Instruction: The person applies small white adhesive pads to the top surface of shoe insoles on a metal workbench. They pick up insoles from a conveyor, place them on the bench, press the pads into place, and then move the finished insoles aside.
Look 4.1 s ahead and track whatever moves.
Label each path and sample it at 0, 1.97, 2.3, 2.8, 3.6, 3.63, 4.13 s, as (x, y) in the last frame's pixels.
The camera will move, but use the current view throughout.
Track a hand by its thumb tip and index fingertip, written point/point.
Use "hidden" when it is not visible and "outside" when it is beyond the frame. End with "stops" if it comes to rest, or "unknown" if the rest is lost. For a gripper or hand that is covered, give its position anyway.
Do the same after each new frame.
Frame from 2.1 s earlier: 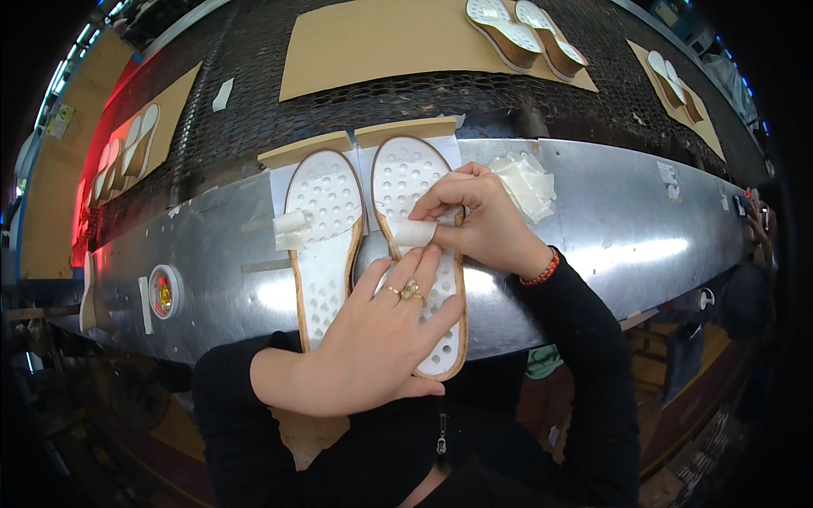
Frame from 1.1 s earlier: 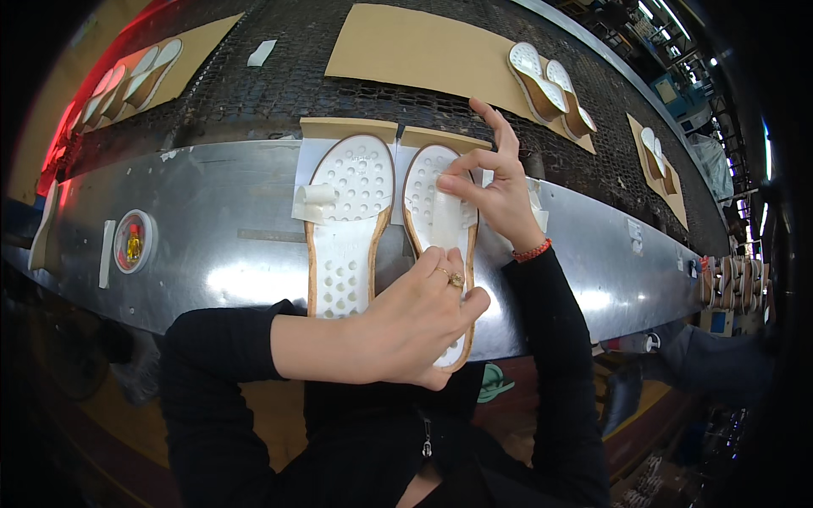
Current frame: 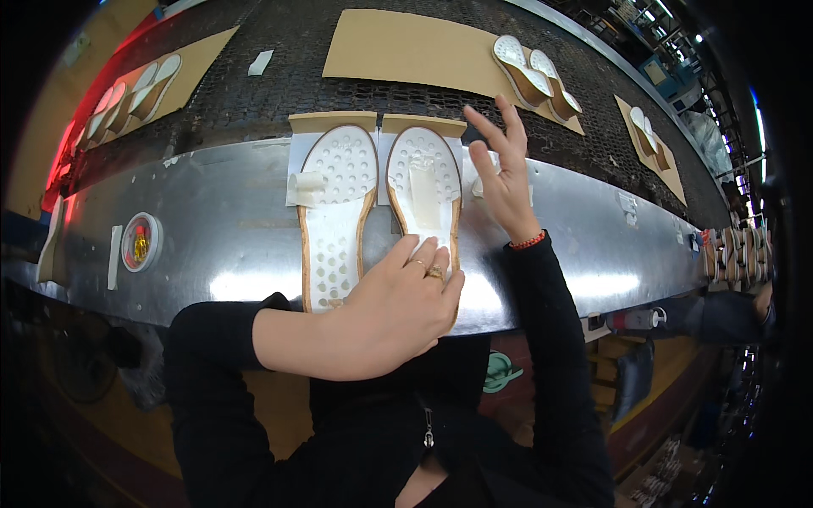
white wedge sole with tan rim: (426, 222) (426, 222) (430, 222) (497, 85) (482, 40) stops
white wedge sole with tan rim: (335, 218) (335, 218) (335, 218) (342, 237) (408, 226) (408, 226) (401, 231)
white adhesive pad: (306, 188) (306, 188) (306, 188) (306, 188) (388, 179) (387, 179) (397, 145)
left hand: (425, 336)/(451, 269) (428, 335)/(450, 268) (396, 352)/(413, 247) (360, 358)/(398, 303) (419, 334)/(457, 287) (420, 338)/(455, 287) (397, 157)/(388, 150)
right hand: (465, 147)/(466, 113) (493, 201)/(521, 167) (413, 339)/(438, 252) (516, 174)/(535, 138) (400, 181)/(403, 162) (397, 179)/(400, 162) (411, 153)/(416, 149)

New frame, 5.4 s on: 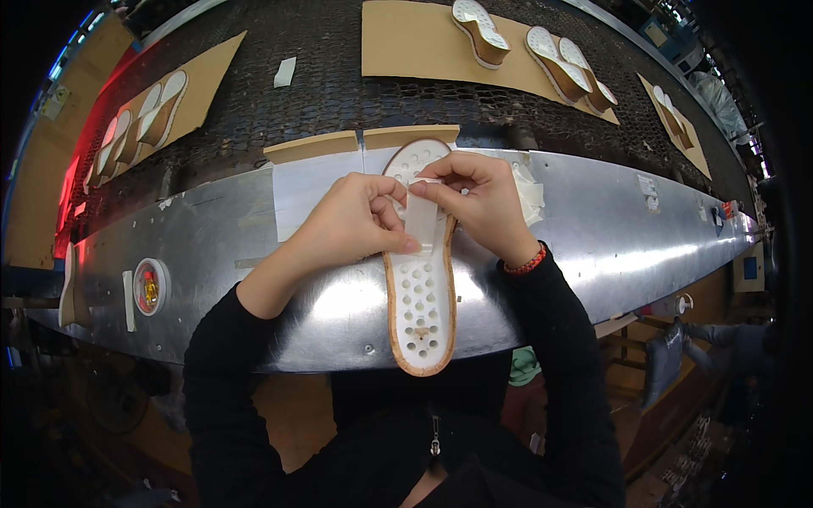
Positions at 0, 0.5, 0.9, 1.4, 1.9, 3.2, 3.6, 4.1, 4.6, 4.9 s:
left hand: (416, 251)/(406, 217) (410, 249)/(399, 196) (427, 356)/(432, 256) (427, 383)/(452, 274) (422, 380)/(450, 273) (425, 225)/(393, 109) (416, 213)/(360, 95) (411, 224)/(343, 108) (375, 184)/(319, 111) (353, 168)/(312, 111)
right hand: (416, 190)/(422, 181) (418, 192)/(423, 182) (417, 187)/(430, 180) (410, 185)/(426, 182) (411, 174)/(448, 129) (412, 353)/(405, 326) (414, 350)/(407, 326) (417, 344)/(414, 314) (419, 345)/(426, 293) (419, 356)/(427, 310)

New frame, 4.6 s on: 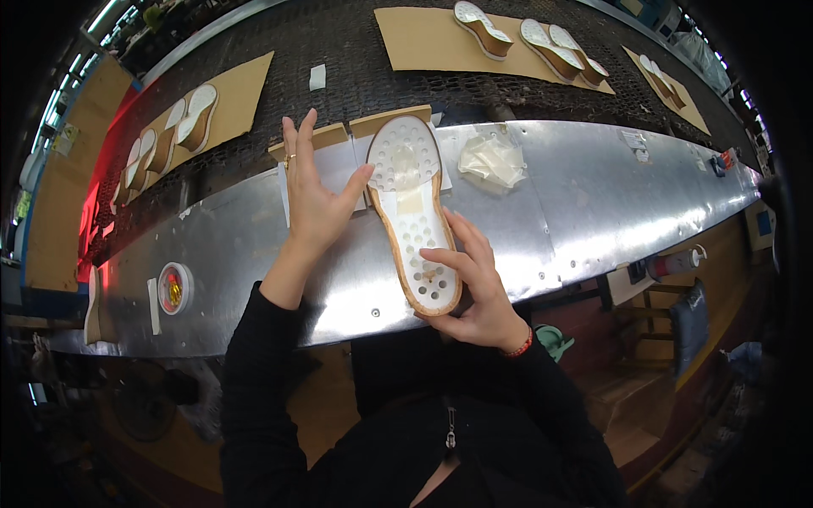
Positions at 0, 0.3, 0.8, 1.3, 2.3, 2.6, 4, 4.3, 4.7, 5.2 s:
white wedge sole with tan rim: (483, 29) (483, 29) (483, 29) (483, 29) (496, 32) (493, 32) (491, 232) (490, 233) (488, 234) (471, 247)
white wedge sole with tan rim: (414, 213) (412, 214) (381, 229) (417, 171) (319, 269) (317, 262) (307, 277) (306, 277) (304, 277) (317, 283)
left hand: (368, 168)/(311, 112) (346, 155)/(305, 112) (360, 162)/(351, 141) (343, 138)/(336, 133) (260, 271)/(284, 246) (232, 247)/(260, 225) (262, 324)/(231, 259) (260, 325)/(230, 254) (263, 325)/(231, 263) (341, 401)/(314, 318)
right hand: (425, 312)/(421, 255) (425, 322)/(424, 272) (422, 340)/(413, 311) (461, 271)/(460, 236) (507, 50)/(536, 41) (495, 41)/(513, 40) (569, 252)/(562, 180) (566, 259)/(561, 181) (552, 263)/(554, 194) (505, 334)/(509, 280)

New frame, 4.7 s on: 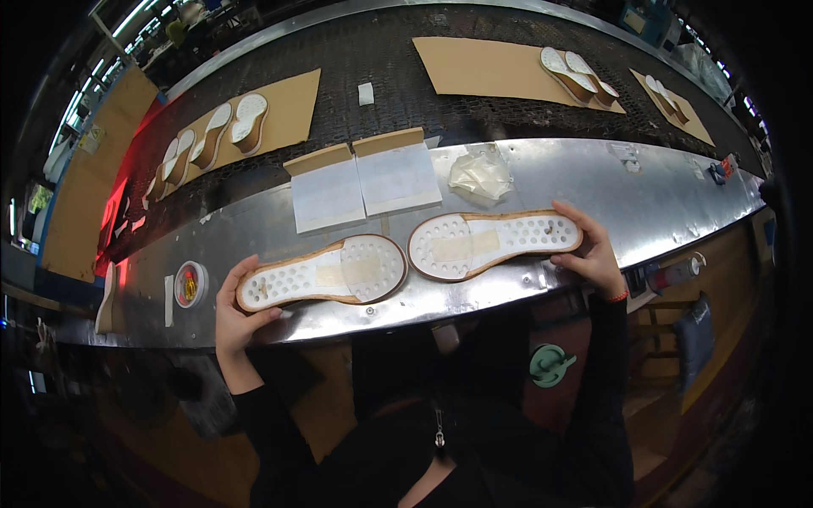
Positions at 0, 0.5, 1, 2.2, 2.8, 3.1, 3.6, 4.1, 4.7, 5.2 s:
white wedge sole with tan rim: (493, 240) (476, 248) (443, 228) (452, 233) (416, 224) (419, 219) (518, 44) (507, 63) stops
white wedge sole with tan rim: (324, 274) (337, 277) (370, 248) (360, 260) (340, 268) (342, 267) (384, 267) (386, 269) (373, 272) (381, 262)
left hand: (282, 315)/(257, 257) (350, 389)/(331, 308) (393, 346)/(373, 274) (398, 338)/(380, 274) (379, 355)/(356, 298) (381, 354)/(365, 302) (419, 359)/(405, 303) (364, 226)/(343, 187) (370, 204)/(372, 194) (366, 196)/(340, 159)
right hand: (552, 267)/(553, 204) (508, 331)/(511, 277) (457, 318)/(468, 272) (465, 322)/(480, 281) (424, 308)/(438, 257) (444, 298)/(452, 254) (519, 66)/(539, 57) (389, 373)/(383, 294) (387, 367)/(383, 334) (395, 350)/(388, 311)

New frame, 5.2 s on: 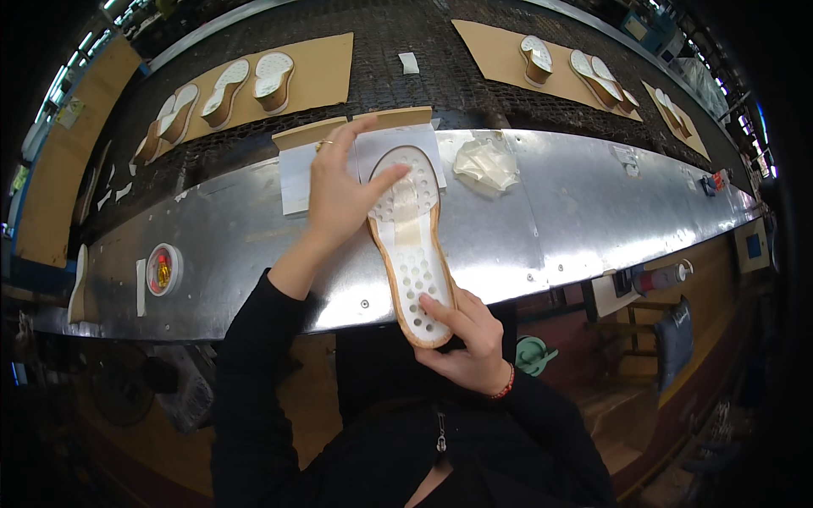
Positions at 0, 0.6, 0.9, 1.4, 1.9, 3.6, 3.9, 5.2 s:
white wedge sole with tan rim: (410, 243) (405, 210) (403, 211) (513, 33) (509, 47) stops
white wedge sole with tan rim: (272, 81) (272, 81) (272, 81) (272, 81) (272, 81) (384, 256) (386, 233) (347, 208)
white wedge sole with tan rim: (225, 91) (225, 91) (225, 91) (225, 91) (225, 91) (308, 255) (308, 255) (277, 242)
left hand: (401, 169)/(373, 126) (362, 158)/(343, 130) (344, 151)/(326, 125) (313, 141)/(301, 123) (284, 117)/(281, 110) (353, 313)/(334, 294) (354, 362)/(351, 287) (391, 332)/(405, 285)
right hand: (422, 339)/(424, 296) (410, 303)/(416, 255) (411, 312)/(415, 264) (522, 78)/(537, 57) (418, 120)/(418, 115) (370, 358)/(360, 289) (394, 334)/(375, 274) (450, 73)/(454, 71)

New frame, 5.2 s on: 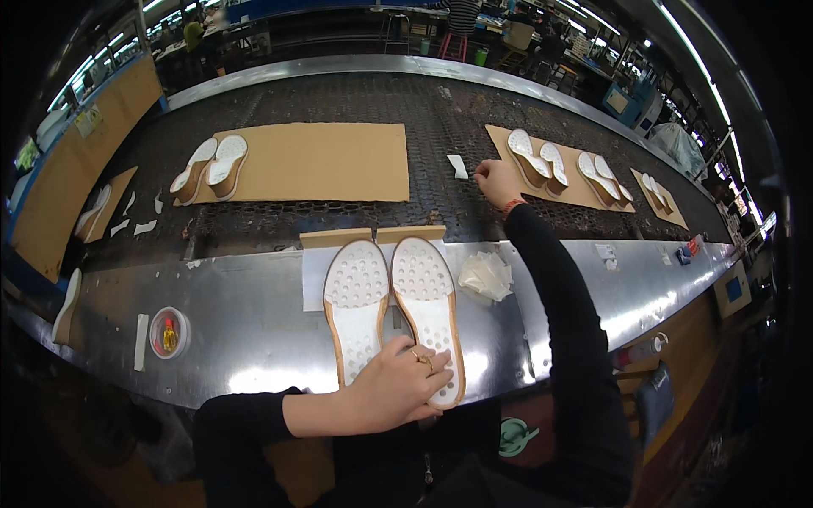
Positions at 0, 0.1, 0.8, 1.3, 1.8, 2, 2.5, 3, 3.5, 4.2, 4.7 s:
white adhesive pad: (457, 166) (456, 163) (439, 208) (429, 290) (418, 289) (417, 291) (411, 292) (411, 289) (404, 293) stops
left hand: (431, 415)/(447, 377) (431, 414)/(447, 375) (439, 313)/(422, 253) (419, 307)/(410, 301) (412, 313)/(395, 273) (411, 315)/(393, 272) (409, 318)/(393, 270) (437, 394)/(437, 311) (418, 413)/(449, 338) (424, 402)/(450, 337) (420, 401)/(431, 340)
right hand: (475, 179)/(478, 177) (459, 168)/(467, 166) (460, 200)/(458, 195) (426, 269)/(423, 260) (413, 267)/(412, 261) (411, 270)/(410, 263) (408, 271)/(407, 264) (402, 270)/(404, 262) (397, 269)/(405, 266) (397, 257)/(428, 200) (388, 273)/(422, 198)

